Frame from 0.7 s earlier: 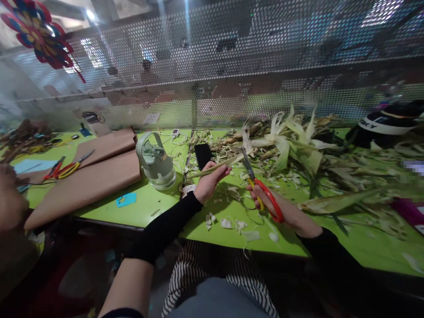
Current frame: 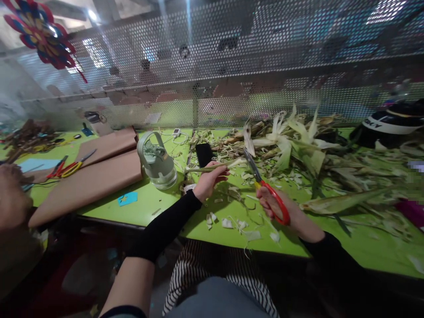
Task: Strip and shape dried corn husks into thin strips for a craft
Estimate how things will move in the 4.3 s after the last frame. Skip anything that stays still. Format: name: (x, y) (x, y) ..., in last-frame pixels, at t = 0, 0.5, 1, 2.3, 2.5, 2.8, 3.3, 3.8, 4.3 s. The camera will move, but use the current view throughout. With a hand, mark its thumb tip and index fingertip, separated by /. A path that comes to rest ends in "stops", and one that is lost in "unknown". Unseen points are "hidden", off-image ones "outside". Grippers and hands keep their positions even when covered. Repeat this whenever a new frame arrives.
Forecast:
pale green corn husk strip: (217, 168) (227, 167) (234, 171) (232, 168) (235, 178) (234, 174) (225, 175) (231, 167) (235, 163)
scissors with red and yellow handles: (261, 185) (277, 178) (281, 180) stops
left hand: (229, 166)/(220, 167) (230, 166)/(226, 170) (235, 173)/(227, 171) (234, 184)/(231, 178) (231, 181)/(229, 176) (242, 181)/(236, 181) (241, 181)/(234, 178) (242, 181)/(233, 178) (232, 177)/(229, 175)
right hand: (256, 182)/(257, 198) (274, 186)/(285, 190) (239, 184)/(232, 183) (234, 185)/(238, 181) (237, 183)/(238, 179) (239, 183)/(240, 182) (237, 182)/(240, 182) (237, 184)/(240, 184) (239, 183)/(234, 179)

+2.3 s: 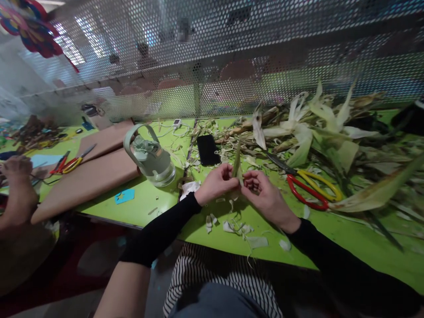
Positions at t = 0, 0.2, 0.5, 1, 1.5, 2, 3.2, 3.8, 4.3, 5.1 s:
pale green corn husk strip: (237, 164) (239, 175) (239, 170) (228, 172) (235, 163) (240, 158) (244, 159) (241, 158) (251, 158) (244, 167)
left hand: (238, 182)/(235, 175) (235, 178)/(233, 173) (247, 179)/(240, 179) (247, 179)/(238, 176) (248, 180)/(238, 176) (236, 175)/(232, 173) (252, 181)/(241, 179) (251, 178)/(242, 180) (251, 176)/(238, 178) (254, 180)/(244, 177)
right hand: (238, 184)/(243, 179) (241, 181)/(244, 177) (245, 182)/(246, 180) (242, 180)/(246, 181) (241, 183)/(245, 182) (244, 181)/(239, 176) (246, 181)/(254, 184) (244, 182)/(248, 180) (246, 181)/(252, 184) (247, 180)/(255, 177)

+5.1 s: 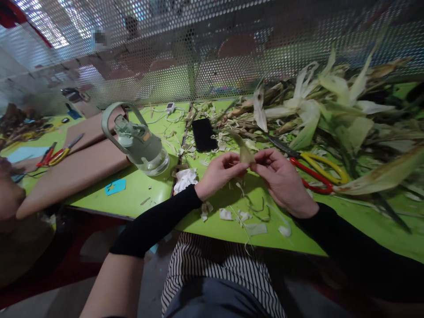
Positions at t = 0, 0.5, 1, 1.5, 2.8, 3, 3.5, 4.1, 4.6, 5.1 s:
pale green corn husk strip: (244, 150) (230, 175) (225, 150) (222, 148) (251, 148) (243, 161) (233, 158) (228, 150) (256, 158) (228, 148)
left hand: (255, 164)/(244, 161) (256, 166)/(242, 170) (243, 162)/(239, 167) (246, 165)/(242, 168) (247, 168)/(239, 167) (252, 169)/(240, 168) (245, 167)/(242, 167) (238, 169)/(237, 172) (246, 171)/(241, 171) (241, 166)/(243, 172)
right hand: (247, 164)/(256, 160) (245, 166)/(252, 162) (243, 166)/(252, 161) (243, 168)/(244, 167) (243, 168)/(245, 167) (244, 168)/(247, 167) (244, 166)/(251, 166) (243, 170)/(239, 171) (244, 168)/(244, 168) (246, 169)/(245, 165)

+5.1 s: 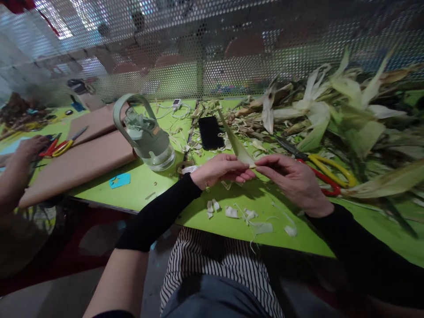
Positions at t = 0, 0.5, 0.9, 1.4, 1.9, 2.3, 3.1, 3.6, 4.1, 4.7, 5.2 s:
pale green corn husk strip: (237, 147) (238, 147) (229, 152) (238, 154) (257, 136) (255, 138) (267, 140) (264, 141) (256, 144) (249, 159) (253, 156)
left hand: (249, 165)/(252, 171) (249, 168)/(251, 175) (245, 171)/(249, 175) (250, 178)/(254, 173) (255, 163)/(250, 159) (256, 164)/(253, 163) (255, 164)/(253, 162) (254, 167)/(251, 167) (257, 165)/(246, 156) (255, 161)/(254, 165) (264, 166)/(252, 168)
right hand: (255, 169)/(253, 164) (254, 170)/(250, 170) (252, 171)/(250, 174) (252, 170)/(251, 172) (258, 163)/(259, 161) (259, 164)/(259, 164) (256, 164)/(258, 163) (255, 166)/(258, 166) (254, 164)/(265, 157) (258, 161)/(257, 161) (256, 162)/(258, 164)

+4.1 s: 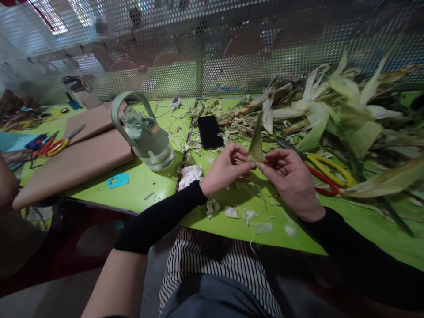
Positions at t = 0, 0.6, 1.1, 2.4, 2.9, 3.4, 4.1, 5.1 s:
pale green corn husk strip: (256, 144) (249, 159) (253, 156) (250, 160) (259, 147) (249, 148) (247, 149) (255, 143)
left hand: (257, 164)/(246, 156) (255, 160)/(254, 164) (264, 166)/(252, 168) (266, 162)/(256, 171) (259, 164)/(251, 172) (255, 164)/(254, 173) (252, 163)/(248, 165) (245, 155)/(242, 158)
right hand: (255, 164)/(265, 157) (258, 160)/(257, 161) (257, 162)/(258, 163) (260, 163)/(259, 164) (260, 158)/(263, 164) (253, 166)/(257, 164) (254, 166)/(256, 166) (258, 160)/(262, 163)

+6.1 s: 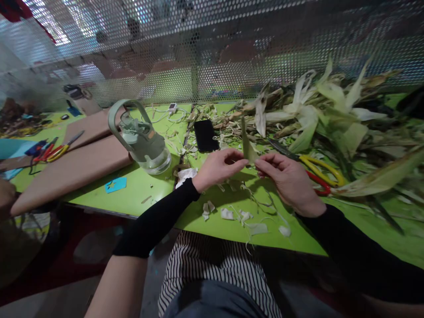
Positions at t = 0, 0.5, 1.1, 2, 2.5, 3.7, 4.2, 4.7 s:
pale green corn husk strip: (248, 146) (247, 149) (250, 148) (253, 145) (243, 153) (255, 148) (254, 152) (255, 152)
left hand: (247, 161)/(243, 162) (242, 162)/(237, 170) (236, 160)/(234, 162) (248, 154)/(242, 160) (252, 166)/(246, 168) (245, 159)/(244, 167) (249, 166)/(240, 166) (249, 162)/(243, 163)

